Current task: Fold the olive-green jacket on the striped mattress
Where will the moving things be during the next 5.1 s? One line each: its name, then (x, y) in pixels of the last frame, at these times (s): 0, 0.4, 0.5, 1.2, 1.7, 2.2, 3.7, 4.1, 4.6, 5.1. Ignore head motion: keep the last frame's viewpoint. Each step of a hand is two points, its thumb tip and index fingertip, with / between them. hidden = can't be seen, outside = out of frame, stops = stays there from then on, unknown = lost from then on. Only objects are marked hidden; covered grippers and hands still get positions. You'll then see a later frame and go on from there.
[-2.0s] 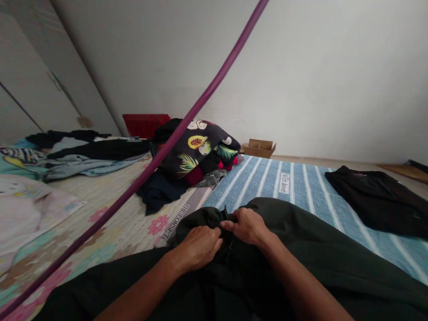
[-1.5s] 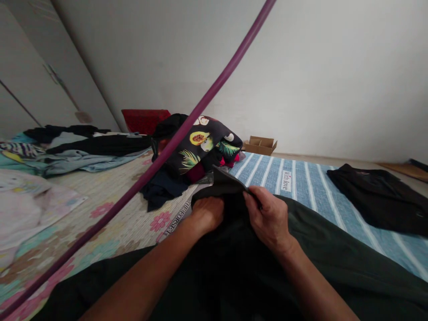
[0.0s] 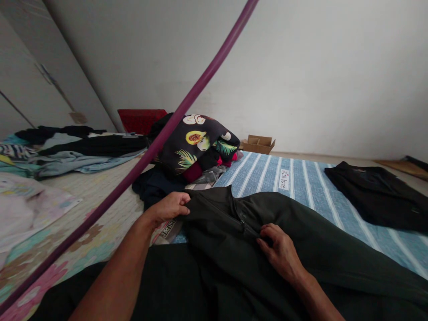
olive-green jacket: (244, 263) (245, 270) (246, 271) (245, 270) (246, 271) (245, 271) (237, 269) (235, 272) (234, 271) (225, 271)
left hand: (190, 211)/(189, 208) (246, 229)/(240, 226) (247, 230)/(245, 227) (237, 228)/(240, 225) (239, 224)/(241, 228) (236, 221)/(240, 222) (205, 214)/(201, 200) (199, 236)/(205, 241) (209, 233)/(217, 235) (187, 224)/(185, 214)
right hand: (260, 239)/(261, 241) (260, 241)/(261, 242) (260, 240)/(261, 242) (261, 241)/(260, 243) (261, 241)/(260, 243) (261, 240)/(260, 245) (261, 242)/(261, 243) (260, 242)/(260, 242) (217, 206)/(224, 211) (235, 206)/(237, 212)

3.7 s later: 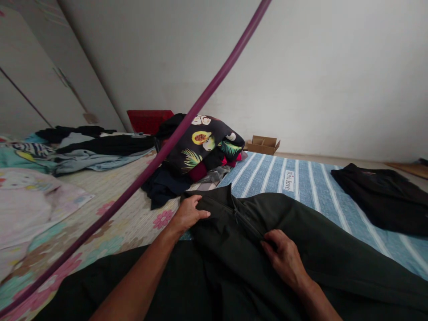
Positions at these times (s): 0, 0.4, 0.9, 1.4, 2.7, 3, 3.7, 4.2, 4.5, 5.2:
olive-green jacket: (241, 267) (239, 270) (238, 269) (229, 268) (235, 278) (236, 280) (246, 290) (244, 293) (244, 292) (261, 292)
left hand: (209, 212)/(206, 198) (204, 233)/(210, 238) (215, 231)/(222, 233) (193, 221)/(191, 212) (192, 216)/(199, 217) (195, 212)/(205, 214) (220, 206)/(242, 210) (227, 231)/(227, 241) (224, 219)/(237, 219) (217, 278)/(228, 256)
right hand: (264, 242)/(264, 243) (264, 242)/(264, 242) (222, 205)/(229, 210) (240, 205)/(241, 211) (287, 219)/(282, 220) (284, 224)/(280, 225) (230, 211)/(246, 222) (238, 217)/(245, 222) (243, 243)/(233, 209) (258, 195)/(257, 203)

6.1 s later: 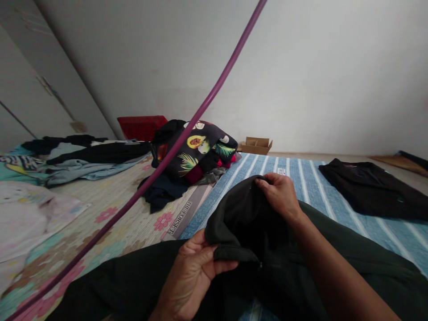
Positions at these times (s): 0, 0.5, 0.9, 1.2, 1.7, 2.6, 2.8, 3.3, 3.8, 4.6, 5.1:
olive-green jacket: (261, 272) (254, 275) (251, 270) (251, 268) (254, 264) (284, 264) (290, 259) (304, 253) (310, 239) (273, 236) (275, 237)
left hand: (225, 246)/(224, 236) (228, 233)/(228, 219) (228, 228)/(225, 209) (229, 226)/(219, 209) (224, 220)/(230, 227) (275, 199)/(283, 197) (266, 203)/(283, 200) (273, 207)/(277, 189) (264, 161)/(262, 162) (263, 199)/(257, 187) (256, 176)/(250, 180)
right hand: (257, 180)/(260, 188) (244, 254)/(246, 245) (264, 234)/(256, 239) (274, 245)/(267, 245) (273, 260)/(260, 264) (335, 297)/(361, 314) (369, 320)/outside (413, 315)/outside (422, 263)/(412, 265) (309, 222)/(320, 215) (325, 226)/(330, 217)

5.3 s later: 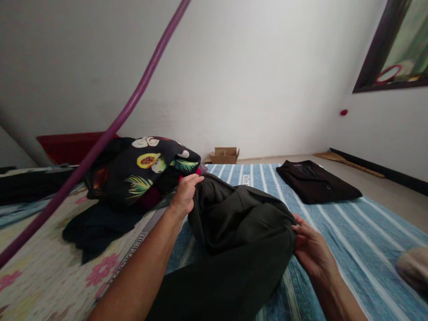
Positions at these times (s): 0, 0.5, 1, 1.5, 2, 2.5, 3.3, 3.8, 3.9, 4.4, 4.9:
olive-green jacket: (237, 251) (252, 228) (254, 203) (249, 219) (246, 217) (250, 209) (245, 201) (243, 210) (245, 211) (241, 211) (244, 215)
left hand: (206, 178)/(200, 183) (156, 143)/(153, 141) (179, 130)/(180, 129) (222, 190)/(210, 191) (223, 208)/(222, 206) (179, 184)/(176, 182) (194, 191)/(194, 190) (202, 217)/(203, 207) (206, 223)/(204, 208) (187, 204)/(190, 200) (199, 244)/(192, 216)
right hand: (292, 227)/(292, 216) (330, 185)/(334, 172) (295, 143)/(297, 139) (259, 189)/(263, 189) (255, 219)/(259, 224) (320, 190)/(321, 194) (291, 213)/(290, 215) (284, 246)/(271, 235) (288, 241)/(272, 227) (296, 228)/(284, 222) (278, 257)/(270, 248)

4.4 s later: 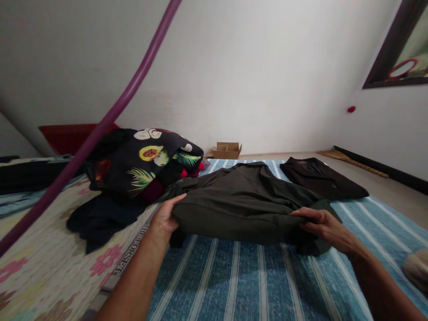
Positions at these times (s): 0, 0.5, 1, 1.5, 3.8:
olive-green jacket: (244, 207) (246, 210) (245, 203) (243, 215) (240, 229)
left hand: (190, 198)/(192, 194) (201, 238)/(194, 210) (196, 208)/(193, 198) (171, 197)/(168, 193) (160, 243)/(164, 240)
right hand: (301, 225)/(289, 219) (281, 254)/(274, 245) (283, 225)/(276, 218) (303, 214)/(296, 208) (300, 264)/(299, 264)

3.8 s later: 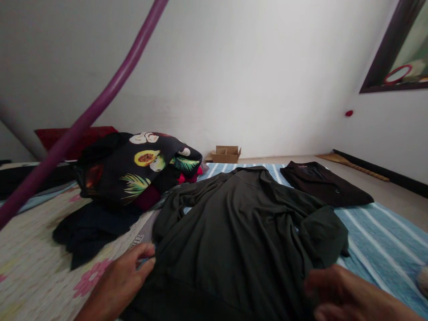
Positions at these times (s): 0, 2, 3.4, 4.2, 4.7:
olive-green jacket: (241, 241) (240, 217) (243, 226) (243, 220) (244, 224)
left hand: (154, 257)/(158, 254) (219, 172)/(217, 172) unknown
right hand: (309, 283)/(306, 282) (262, 188)/(266, 190) (276, 169)/(277, 169) (269, 185)/(270, 186) (295, 194)/(292, 196)

